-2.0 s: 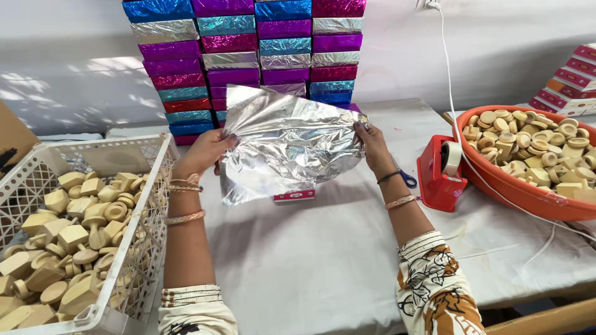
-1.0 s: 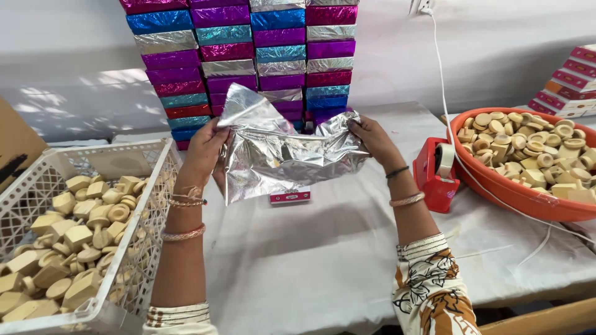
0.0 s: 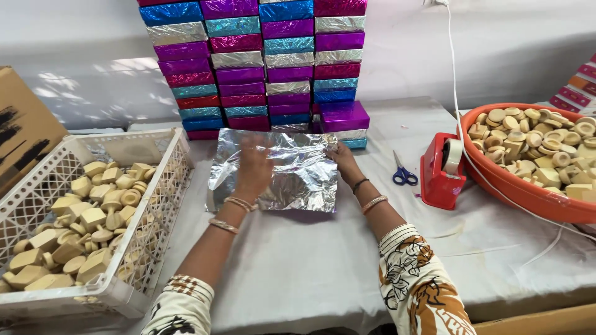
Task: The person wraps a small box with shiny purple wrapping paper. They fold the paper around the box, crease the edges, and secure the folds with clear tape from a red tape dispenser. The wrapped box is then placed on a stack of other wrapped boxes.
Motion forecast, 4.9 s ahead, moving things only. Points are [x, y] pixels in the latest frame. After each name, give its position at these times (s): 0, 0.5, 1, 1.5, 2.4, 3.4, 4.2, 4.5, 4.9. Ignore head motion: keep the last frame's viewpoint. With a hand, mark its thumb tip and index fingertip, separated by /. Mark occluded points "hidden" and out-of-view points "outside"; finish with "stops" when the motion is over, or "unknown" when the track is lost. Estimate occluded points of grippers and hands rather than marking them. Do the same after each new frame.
purple and silver foil wrapping sheet: [277, 171] [275, 181] [281, 182] [272, 182] [270, 180] [273, 183] [280, 180] [273, 181] [271, 179]
small white and pink box: hidden hidden hidden hidden [327, 163] [278, 157] [290, 174] stops
left hand: [272, 161]/[268, 142] [306, 183]/[301, 162] [306, 180]/[302, 161] [306, 181]/[302, 165] [303, 191]/[305, 175] [330, 198]/[327, 184] [294, 175]/[294, 159] [298, 193]/[299, 165] [297, 190]/[294, 165]
right hand: [324, 150]/[323, 144] [332, 156]/[332, 154] [324, 165]/[322, 162] [308, 166]/[310, 157] [331, 158]/[328, 160] [301, 164]/[298, 144] [330, 166]/[318, 142] [326, 160]/[331, 144] [316, 147]/[320, 137]

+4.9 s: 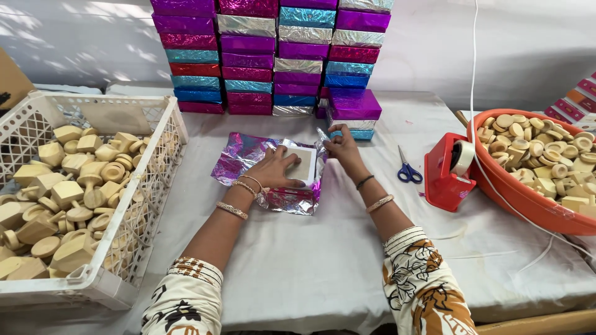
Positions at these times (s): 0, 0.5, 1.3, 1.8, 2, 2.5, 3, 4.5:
left hand: [302, 187]/[299, 159] [287, 175]/[292, 155] [292, 182]/[294, 171] [292, 183]/[301, 166] [293, 184]/[298, 171] [295, 184]/[298, 171] [297, 181]/[298, 169] [300, 175]/[301, 163]
right hand: [324, 142]/[329, 131] [302, 147]/[306, 137] [302, 154]/[299, 146] [321, 139]/[317, 141] [315, 139]/[314, 143] [319, 130]/[322, 127] [308, 159]/[303, 147] [320, 208]/[317, 196]

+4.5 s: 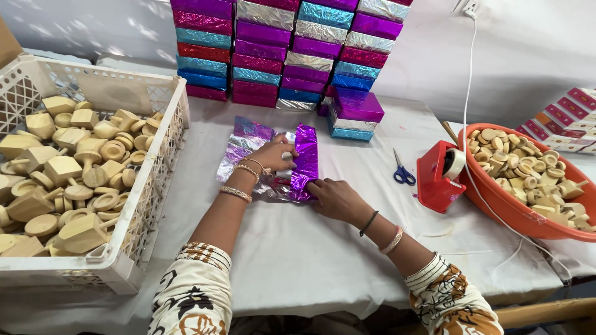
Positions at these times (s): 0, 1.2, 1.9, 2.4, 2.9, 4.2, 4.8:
purple and silver foil wrapping sheet: [274, 163] [273, 163] [282, 164] [284, 169] [284, 170] [295, 171] [296, 172]
small white and pink box: [286, 161] [285, 159] [290, 160] [295, 168] [298, 167] [310, 175] [310, 175]
left hand: [294, 169]/[295, 157] [293, 167]/[296, 154] [298, 169]/[300, 154] [306, 170]/[306, 155] [307, 176]/[303, 157] [323, 187]/[310, 150] [323, 187]/[311, 154]
right hand: [315, 204]/[313, 192] [303, 150]/[299, 143] [313, 186]/[315, 157] [322, 207]/[309, 173] [329, 214]/[316, 193] [484, 189]/[488, 195] [475, 184]/[474, 188]

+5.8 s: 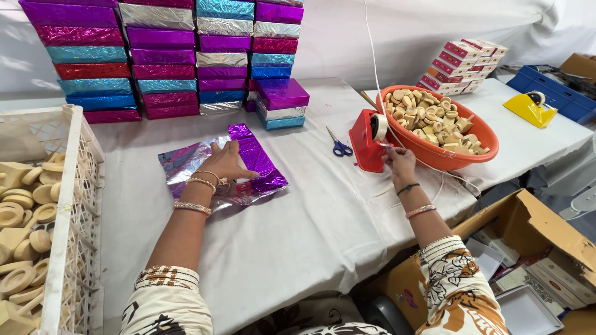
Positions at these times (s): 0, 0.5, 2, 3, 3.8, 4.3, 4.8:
left hand: [256, 178]/[235, 148] [257, 180]/[235, 141] [258, 182]/[238, 156] [258, 181]/[237, 152] [256, 182]/[236, 143] [250, 171]/[228, 137] [180, 170]/[147, 167]
right hand: [390, 146]/[393, 147] [379, 160]/[379, 162] [244, 159]/[247, 153] [248, 155]/[247, 147] [249, 129]/[249, 128] [248, 163]/[238, 142] [243, 167]/[236, 144]

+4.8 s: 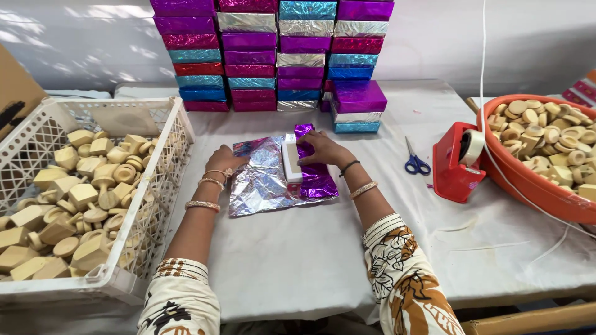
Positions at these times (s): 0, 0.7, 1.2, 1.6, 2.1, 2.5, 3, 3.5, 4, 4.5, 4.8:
purple and silver foil wrapping sheet: [281, 173] [287, 170] [301, 169] stops
strip of clear tape: hidden hidden hidden hidden hidden [320, 135] [308, 140] [296, 144] stops
left hand: [249, 161]/[227, 155] [260, 145]/[266, 137] [305, 152]/[303, 141] [309, 150]/[301, 128] [304, 147]/[299, 131] [305, 142]/[304, 131] [303, 134]/[308, 134] [304, 181]/[285, 154] [286, 203]/[293, 191] [283, 173]/[284, 172] [314, 185]/[316, 167]
right hand: [300, 165]/[298, 143] [297, 169]/[290, 147] [301, 167]/[296, 138] [301, 159]/[297, 126] [301, 165]/[294, 129] [319, 142]/[312, 130] [304, 151]/[306, 136] [303, 150]/[303, 139] stops

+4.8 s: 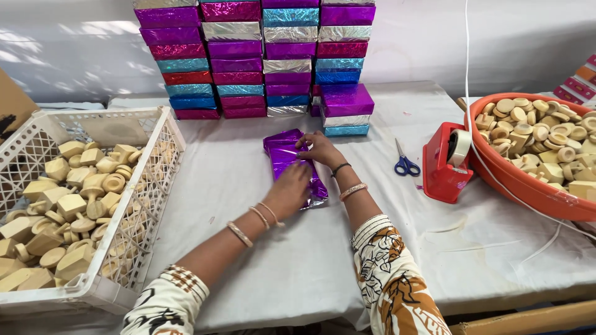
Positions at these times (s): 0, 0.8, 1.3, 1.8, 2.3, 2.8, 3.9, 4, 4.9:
left hand: [309, 189]/[311, 171] [269, 142]/[271, 141] [280, 140]/[278, 138] [307, 167]/[295, 143] [310, 167]/[301, 143] [309, 166]/[302, 144] [317, 172]/[301, 144] stops
right hand: [298, 157]/[297, 146] [299, 159]/[299, 147] [301, 157]/[302, 144] [309, 141]/[305, 140] [314, 142]/[309, 138] [320, 132]/[318, 131] [465, 161]/[473, 168] [468, 158]/[470, 165] [474, 173]/[473, 177]

